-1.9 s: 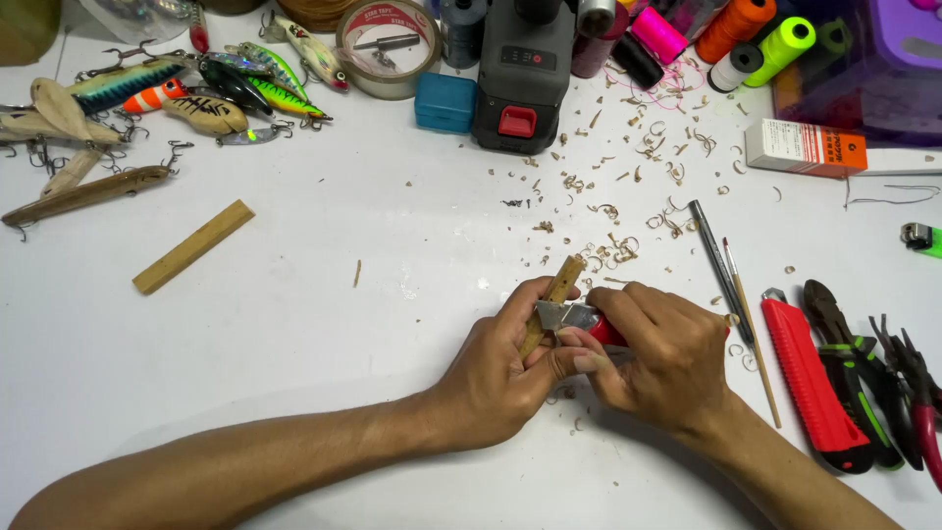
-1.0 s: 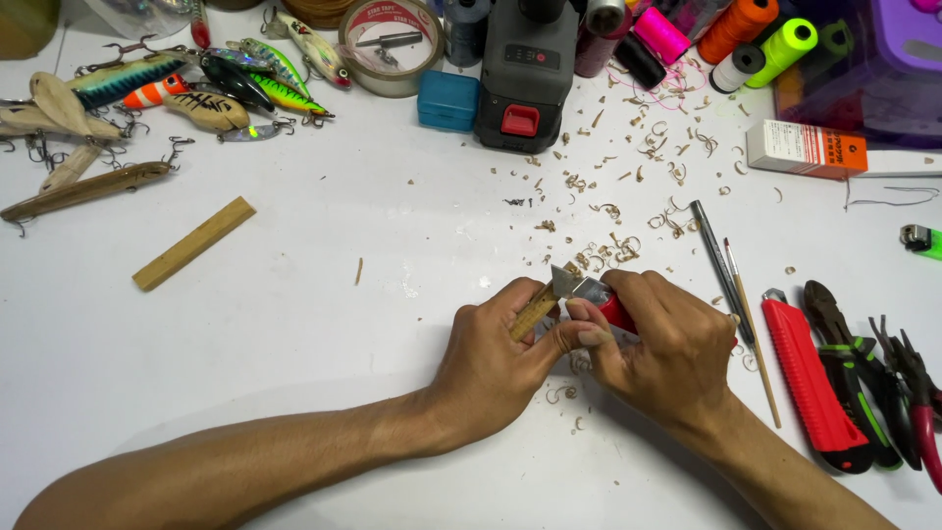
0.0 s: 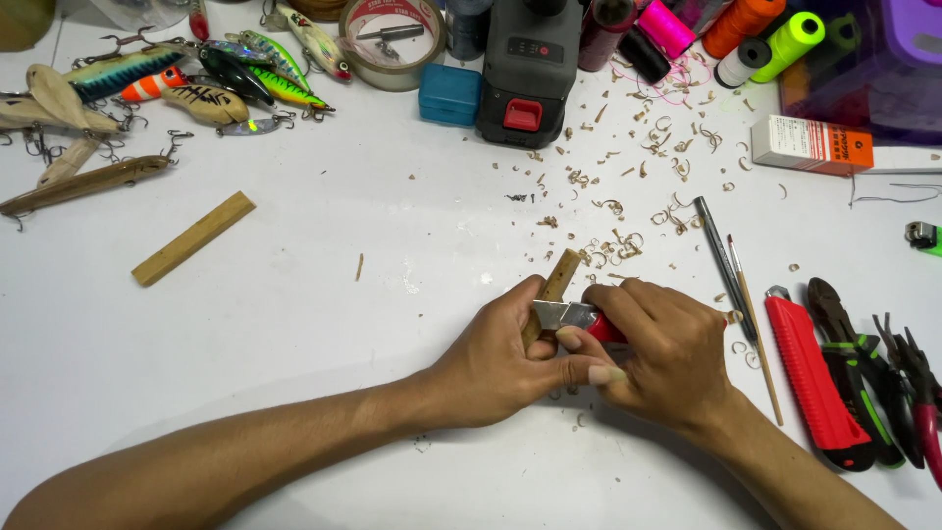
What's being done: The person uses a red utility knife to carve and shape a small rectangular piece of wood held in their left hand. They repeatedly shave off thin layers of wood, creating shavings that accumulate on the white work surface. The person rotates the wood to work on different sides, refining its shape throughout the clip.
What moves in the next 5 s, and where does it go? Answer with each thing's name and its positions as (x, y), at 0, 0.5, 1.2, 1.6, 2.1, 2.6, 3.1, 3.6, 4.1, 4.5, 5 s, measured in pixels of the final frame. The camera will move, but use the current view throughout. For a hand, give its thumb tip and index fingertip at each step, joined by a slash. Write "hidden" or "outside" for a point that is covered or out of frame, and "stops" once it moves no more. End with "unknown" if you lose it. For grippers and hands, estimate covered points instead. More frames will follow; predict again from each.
small carved wooden stick: (552, 294) (552, 295) (555, 294) (550, 300) (542, 304) (543, 290) (542, 292) (526, 298) (557, 303) (553, 298) (547, 308)
red utility knife with exposed blade: (598, 322) (599, 324) (604, 324) (606, 318) (612, 307) (617, 301) (642, 277) (630, 299) (605, 333) (602, 327) (611, 318)
left hand: (606, 368)/(562, 329) (588, 356)/(552, 336) (590, 355)/(553, 334) (597, 350)/(551, 339) (590, 332)/(529, 342) (601, 322)/(529, 330) (600, 374)/(534, 339) (486, 232)/(534, 323) (605, 383)/(578, 338) (594, 350)/(597, 292) (597, 335)/(545, 344)
right hand: (572, 330)/(593, 310) (568, 328)/(599, 316) (567, 337)/(601, 316) (569, 317)/(603, 311) (575, 302)/(615, 306) (583, 289)/(626, 306) (632, 273)/(628, 272) (601, 308)/(628, 273) (581, 341)/(597, 309) (577, 329)/(594, 307) (587, 314)/(603, 298)

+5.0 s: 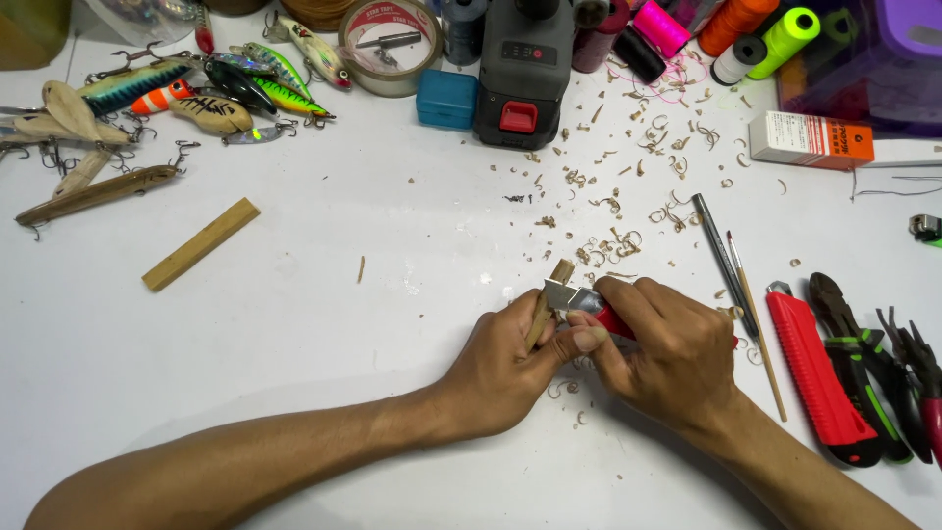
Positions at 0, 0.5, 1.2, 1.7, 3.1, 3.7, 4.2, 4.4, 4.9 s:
red utility knife with exposed blade: (608, 315) (625, 297) (609, 318) (619, 314) (611, 316) (627, 298) (604, 322) (605, 322) (615, 316)
left hand: (594, 331)/(543, 342) (605, 317)/(529, 346) (582, 330)/(568, 318) (598, 325)/(578, 342) (587, 330)/(561, 349) (597, 312)/(547, 364) (590, 339)/(580, 321) (593, 336)/(563, 334) (596, 329)/(534, 353)
right hand: (584, 311)/(601, 295) (598, 291)/(619, 284) (575, 329)/(598, 296) (582, 318)/(613, 293) (579, 323)/(600, 290) (590, 295)/(616, 275) (573, 334)/(592, 298) (571, 326)/(599, 303) (580, 321)/(606, 298)

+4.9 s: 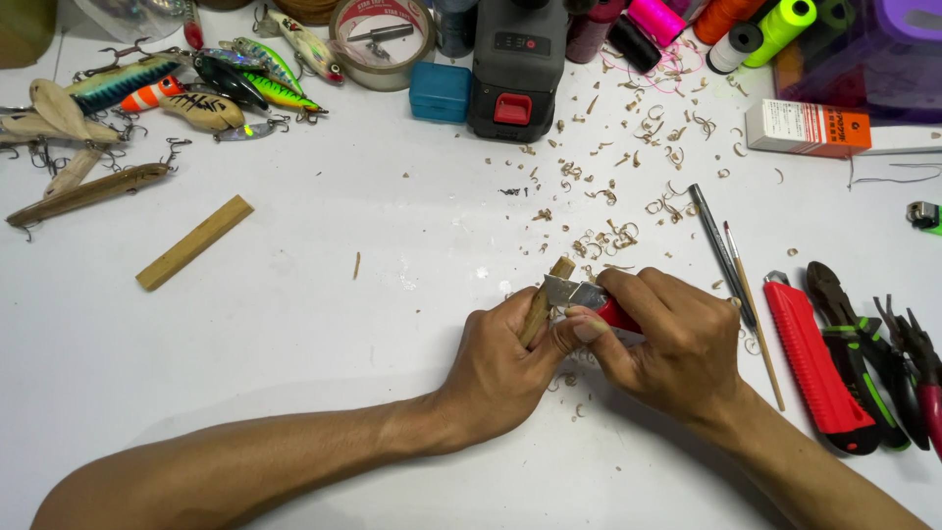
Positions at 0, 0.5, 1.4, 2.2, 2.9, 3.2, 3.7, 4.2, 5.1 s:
small carved wooden stick: (540, 303) (535, 300) (546, 290) (537, 297) (536, 294) (534, 289) (535, 274) (541, 303) (545, 298)
red utility knife with exposed blade: (611, 308) (611, 303) (605, 319) (606, 310) (613, 302) (616, 298) (641, 285) (609, 308) (601, 313)
left hand: (592, 321)/(530, 346) (592, 311)/(527, 346) (590, 327)/(553, 324) (581, 324)/(539, 337) (581, 314)/(509, 340) (579, 304)/(510, 333) (598, 331)/(524, 313) (596, 332)/(525, 339) (611, 354)/(587, 368)
right hand: (575, 314)/(602, 290) (580, 301)/(604, 290) (578, 324)/(592, 295) (567, 323)/(597, 289) (571, 303)/(609, 291) (574, 292)/(615, 292) (619, 290)/(627, 262) (577, 306)/(601, 291) (570, 317)/(592, 293)

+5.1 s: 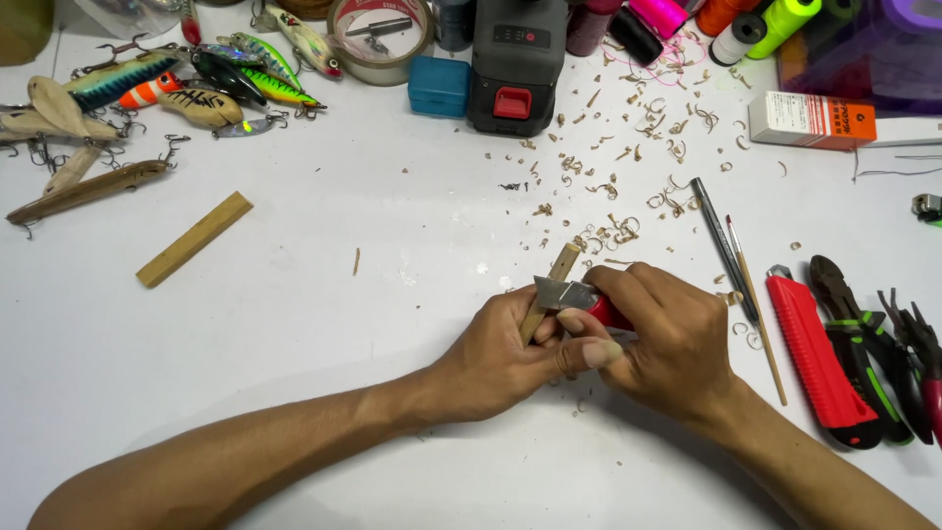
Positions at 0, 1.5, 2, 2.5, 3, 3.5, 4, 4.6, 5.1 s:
small carved wooden stick: (546, 293) (524, 283) (466, 313) (461, 325) (510, 327) (509, 326) (504, 325) (498, 311) (489, 317)
red utility knife with exposed blade: (602, 308) (674, 293) (688, 367) (684, 361) (687, 362) (683, 360) (672, 344) (689, 362) (675, 354)
left hand: (613, 349)/(588, 363) (456, 190)/(526, 306) (408, 201)/(499, 340) (384, 228)/(503, 332) (525, 339)/(528, 335) (521, 339)/(533, 324) (533, 350)/(509, 329) (527, 329)/(525, 333) (507, 328)/(524, 321)
right hand: (571, 311)/(593, 288) (649, 314)/(702, 208) (673, 392)/(675, 327) (665, 384)/(676, 326) (668, 385)/(676, 325) (661, 382)/(669, 324) (642, 349)/(654, 301) (653, 376)/(666, 324) (647, 358)/(653, 321)

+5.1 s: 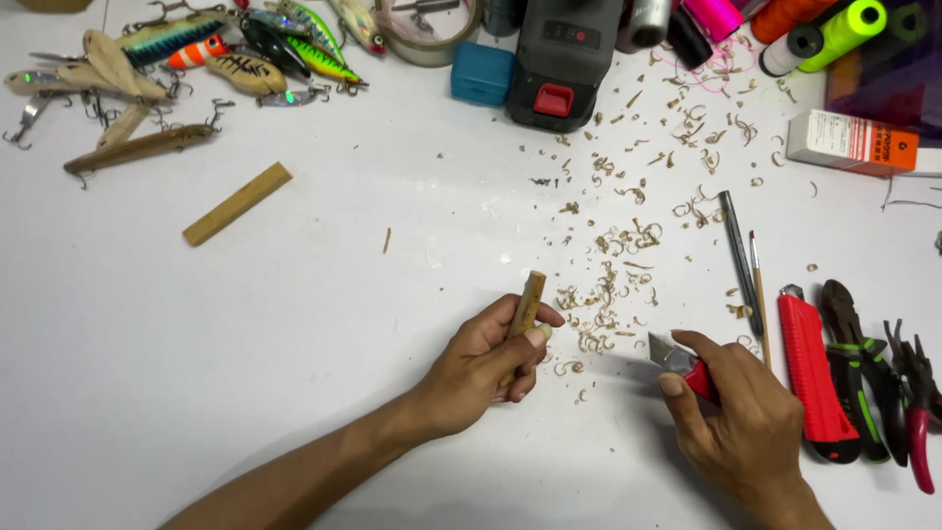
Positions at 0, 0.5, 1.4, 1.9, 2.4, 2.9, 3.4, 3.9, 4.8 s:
small carved wooden stick: (523, 321) (556, 353) (562, 343) (563, 342) (557, 346) (564, 347) (562, 355) (562, 363) (565, 352)
red utility knife with exposed blade: (696, 375) (621, 379) (611, 378) (612, 376) (615, 372) (616, 375) (620, 371) (645, 363) (615, 382)
left hand: (539, 334)/(555, 329) (590, 426)/(600, 346) (594, 397)/(598, 348) (591, 389)/(597, 349) (592, 391)/(596, 338) (591, 389)/(586, 375) (592, 383)/(571, 384) (607, 381)/(593, 385) (601, 405)/(599, 343)
right hand: (669, 376)/(679, 339) (594, 380)/(615, 356) (577, 387)/(613, 365) (583, 369)/(615, 369) (584, 375)/(617, 361) (588, 372)/(615, 360) (581, 372)/(620, 351) (611, 348)/(641, 351) (585, 383)/(620, 375)

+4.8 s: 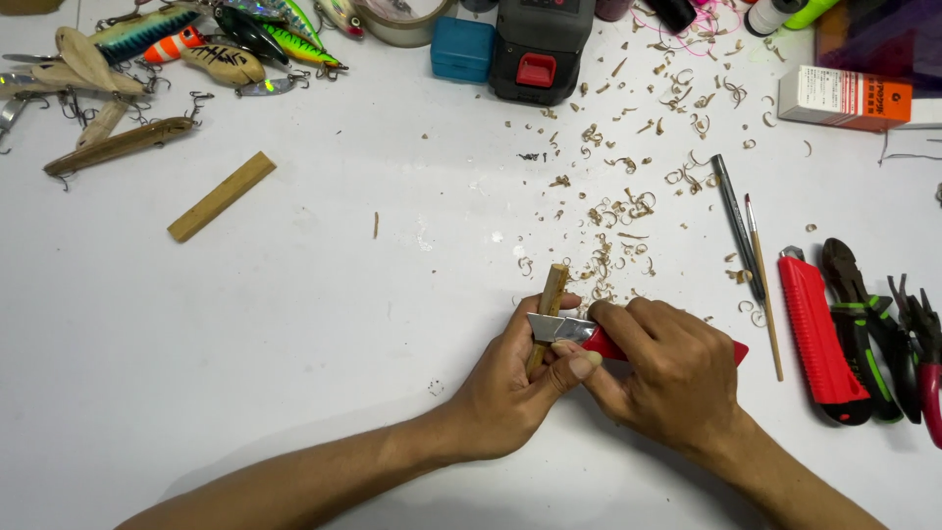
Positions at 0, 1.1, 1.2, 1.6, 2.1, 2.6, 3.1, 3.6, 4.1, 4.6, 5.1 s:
small carved wooden stick: (548, 312) (548, 310) (548, 310) (551, 311) (543, 326) (552, 304) (548, 305) (537, 317) (533, 323) (530, 326) (540, 318)
red utility knife with exposed blade: (599, 339) (601, 335) (601, 334) (605, 335) (605, 334) (607, 335) (608, 328) (606, 328) (605, 331) (611, 330) (622, 317)
left hand: (585, 359)/(582, 303) (579, 354)/(572, 333) (579, 352)/(561, 348) (580, 352)/(574, 332) (580, 347)/(562, 348) (555, 337)/(565, 280) (555, 333)/(576, 279) (558, 324)/(575, 310) (558, 328)/(567, 332) (561, 325)/(566, 343) (601, 368)/(572, 294)
right hand: (569, 342)/(604, 332) (563, 346)/(603, 325) (560, 339)/(602, 322) (561, 342)/(605, 322) (563, 334)/(604, 321) (581, 342)/(594, 307) (577, 330)/(599, 301) (575, 326)/(600, 300) (573, 327)/(600, 308) (578, 322)/(606, 307) (595, 317)/(610, 297)

